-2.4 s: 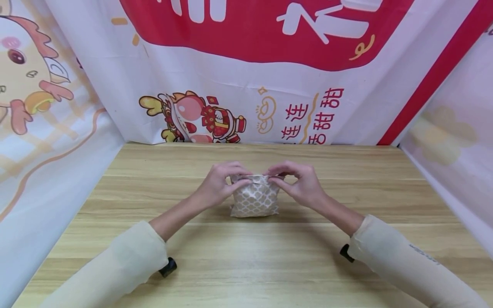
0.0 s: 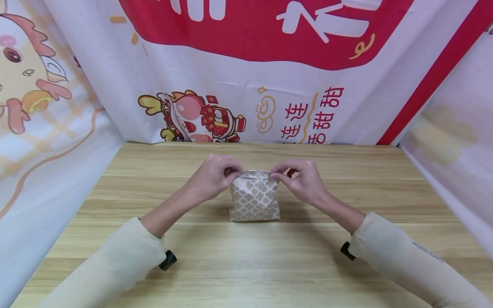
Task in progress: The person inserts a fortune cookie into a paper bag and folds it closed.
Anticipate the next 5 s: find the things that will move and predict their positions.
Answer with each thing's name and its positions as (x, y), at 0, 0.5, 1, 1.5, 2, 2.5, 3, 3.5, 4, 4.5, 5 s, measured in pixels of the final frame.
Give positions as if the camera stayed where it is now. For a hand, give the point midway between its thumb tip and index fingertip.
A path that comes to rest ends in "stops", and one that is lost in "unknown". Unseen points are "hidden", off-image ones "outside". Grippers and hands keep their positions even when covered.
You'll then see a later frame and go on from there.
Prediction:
left hand: (238, 173) (258, 177) (261, 174) (257, 175) (248, 175) (239, 173) (237, 173) (235, 173) (236, 165) (238, 176) (239, 178)

